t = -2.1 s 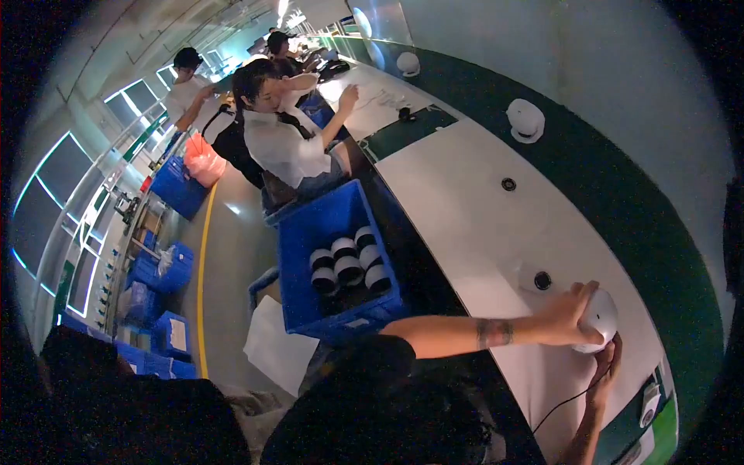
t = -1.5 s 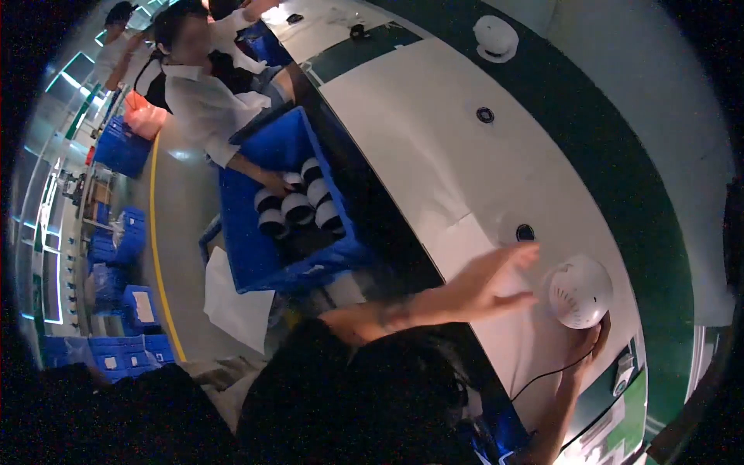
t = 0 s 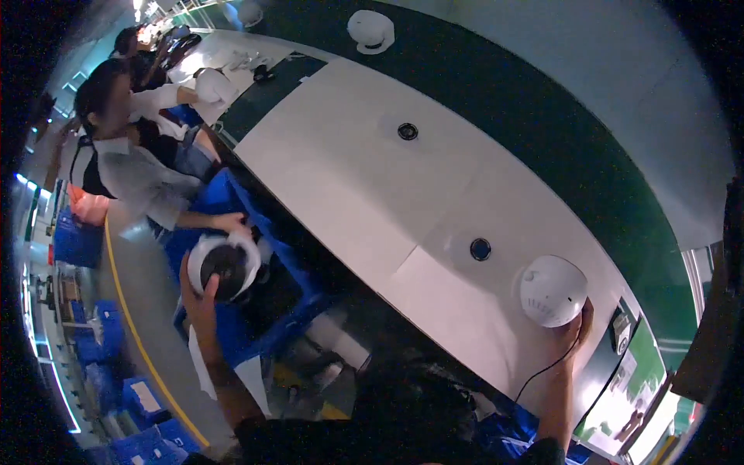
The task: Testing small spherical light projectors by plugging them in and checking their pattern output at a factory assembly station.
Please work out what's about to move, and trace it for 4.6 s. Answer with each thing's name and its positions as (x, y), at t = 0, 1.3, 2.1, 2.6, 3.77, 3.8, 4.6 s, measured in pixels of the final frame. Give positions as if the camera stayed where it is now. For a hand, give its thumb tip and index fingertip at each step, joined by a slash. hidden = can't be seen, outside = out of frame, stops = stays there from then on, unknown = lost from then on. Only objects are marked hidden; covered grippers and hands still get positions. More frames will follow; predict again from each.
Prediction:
white spherical projector with black face: (223, 266) (360, 149) stops
white spherical projector with black face: hidden (249, 268) (245, 284) (270, 137) (323, 133) stops
black power cable: (542, 371) (547, 379) (537, 374) (538, 366) (578, 380) (582, 381) (560, 355)
left hand: (213, 276)/(188, 255) (272, 242)/(266, 238) (241, 292)/(218, 274) (261, 133)/(241, 116) (486, 291)/(507, 233) (507, 308)/(535, 245) (540, 328)/(568, 261)
right hand: (580, 310)/(577, 293) (590, 318)/(599, 306) (579, 313)/(585, 294) (571, 306)/(579, 289) (585, 320)/(592, 313) (584, 323)/(592, 318) (571, 310)/(580, 304)

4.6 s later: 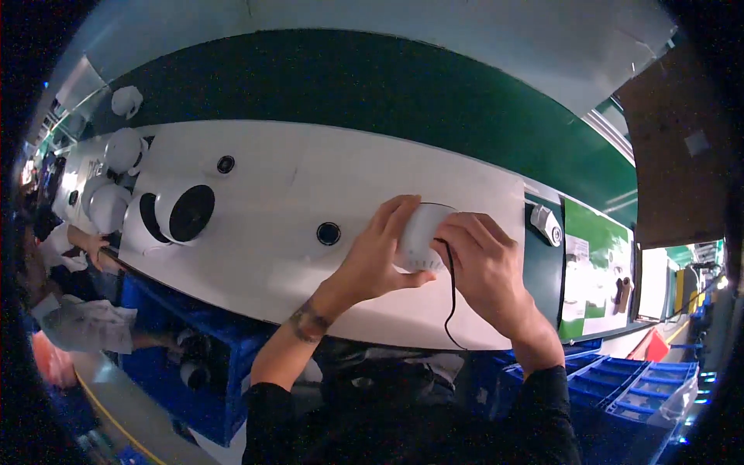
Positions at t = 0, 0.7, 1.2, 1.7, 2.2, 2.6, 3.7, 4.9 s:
white spherical projector with black face: (425, 236) (433, 246) (429, 247) (448, 247) (432, 243) (436, 241) (438, 240) (430, 240)
black power cable: (453, 296) (465, 303) (454, 305) (467, 308) (436, 321) (436, 311) (447, 313) (434, 315)
white slide tray with black-rimmed disc: hidden hidden (372, 255) (363, 281) (370, 282) stops
left hand: (428, 276)/(415, 198) (399, 258)/(389, 233) (349, 253)/(357, 252) (332, 293)/(330, 273) (406, 275)/(411, 211) (409, 252)/(404, 222) (307, 261)/(302, 231) (388, 253)/(402, 222)
right hand: (441, 245)/(445, 235) (427, 286)/(462, 211) (425, 282)/(452, 209) (439, 282)/(475, 213) (430, 281)/(464, 236) (426, 274)/(470, 214) (425, 277)/(481, 220) (419, 278)/(466, 218)

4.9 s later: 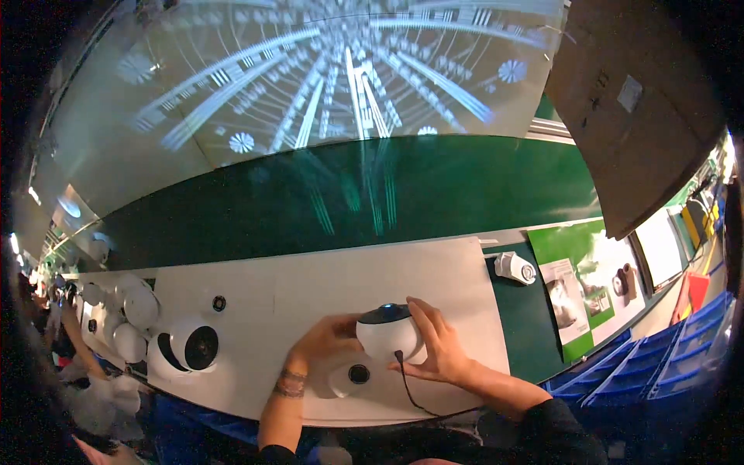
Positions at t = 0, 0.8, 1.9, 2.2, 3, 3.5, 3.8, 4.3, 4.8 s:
left hand: (364, 349)/(372, 319) (317, 302)/(322, 295) (304, 294)/(308, 293) (304, 293)/(309, 294) (390, 373)/(364, 300) (386, 374)/(371, 300) (381, 369)/(376, 304) stops
right hand: (393, 365)/(412, 306) (435, 345)/(448, 305) (435, 343)/(446, 309) (435, 343)/(445, 310) (406, 366)/(402, 317) (411, 368)/(391, 332) (413, 370)/(388, 339) stops

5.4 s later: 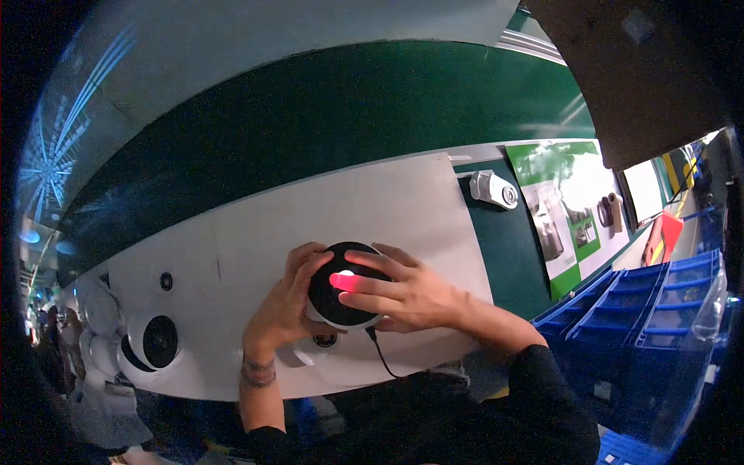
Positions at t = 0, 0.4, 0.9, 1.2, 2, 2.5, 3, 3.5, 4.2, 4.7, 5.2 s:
white spherical projector with black face: (349, 286) (347, 285) (341, 285) (341, 285) (342, 287) (342, 287) (369, 284) (366, 289) (350, 285) stops
left hand: (340, 333)/(333, 253) (336, 333)/(334, 255) (329, 331)/(319, 252) (328, 331)/(319, 253) (329, 330)/(321, 254) (333, 328)/(321, 252) (352, 326)/(332, 238) (354, 333)/(337, 245) (334, 343)/(344, 250) stops
right hand: (383, 325)/(340, 299) (382, 323)/(338, 299) (373, 328)/(338, 302) (372, 327)/(338, 302) (371, 327)/(338, 302) (370, 326)/(337, 302) (394, 299)/(374, 277) (397, 323)/(379, 287) (377, 328)/(361, 256) stops

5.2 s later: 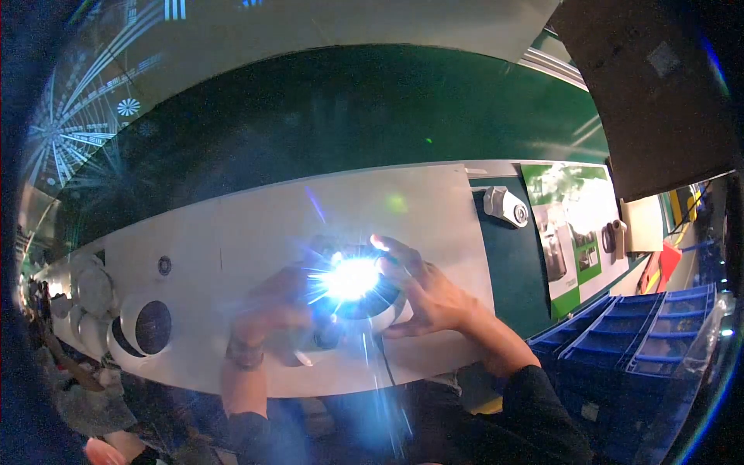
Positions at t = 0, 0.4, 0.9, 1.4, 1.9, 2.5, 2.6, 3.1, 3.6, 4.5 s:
white slide tray with black-rimmed disc: (319, 343) (319, 343) (319, 343) (319, 343) (319, 343) (303, 339) (295, 337) (289, 311) (298, 313) hidden
left hand: (341, 344)/(357, 248) (346, 353)/(357, 247) (347, 335)/(339, 243) (327, 298)/(324, 297) (249, 320)/(243, 310) (305, 358)/(299, 342) (293, 354)/(288, 339) (286, 326)/(279, 307) (290, 329)/(292, 310) (342, 307)/(305, 259)
right hand: (383, 337)/(378, 259) (384, 333)/(379, 263) (380, 332)/(371, 249) (374, 318)/(373, 240) (373, 317)/(371, 243) stops

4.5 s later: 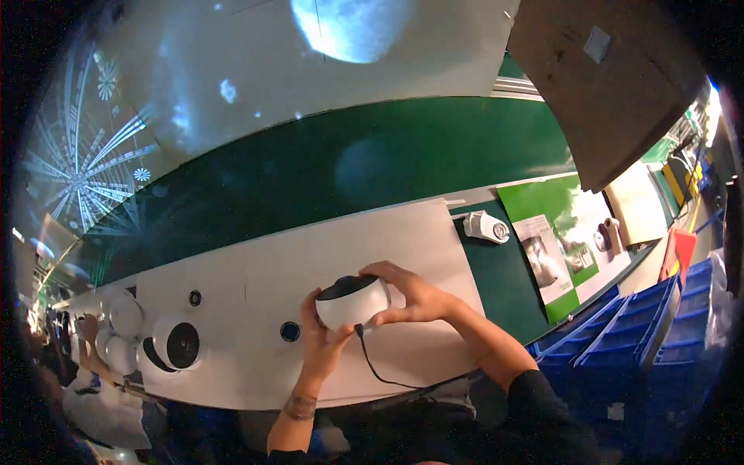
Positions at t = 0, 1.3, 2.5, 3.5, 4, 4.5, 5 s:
white spherical projector with black face: (352, 303) (343, 274) (353, 306) stops
left hand: (344, 321)/(314, 288) (370, 254)/(373, 251) (351, 283)/(357, 277) (345, 279)/(355, 277) stops
right hand: (376, 325)/(364, 271) (358, 342)/(347, 271) (369, 336)/(360, 272) stops

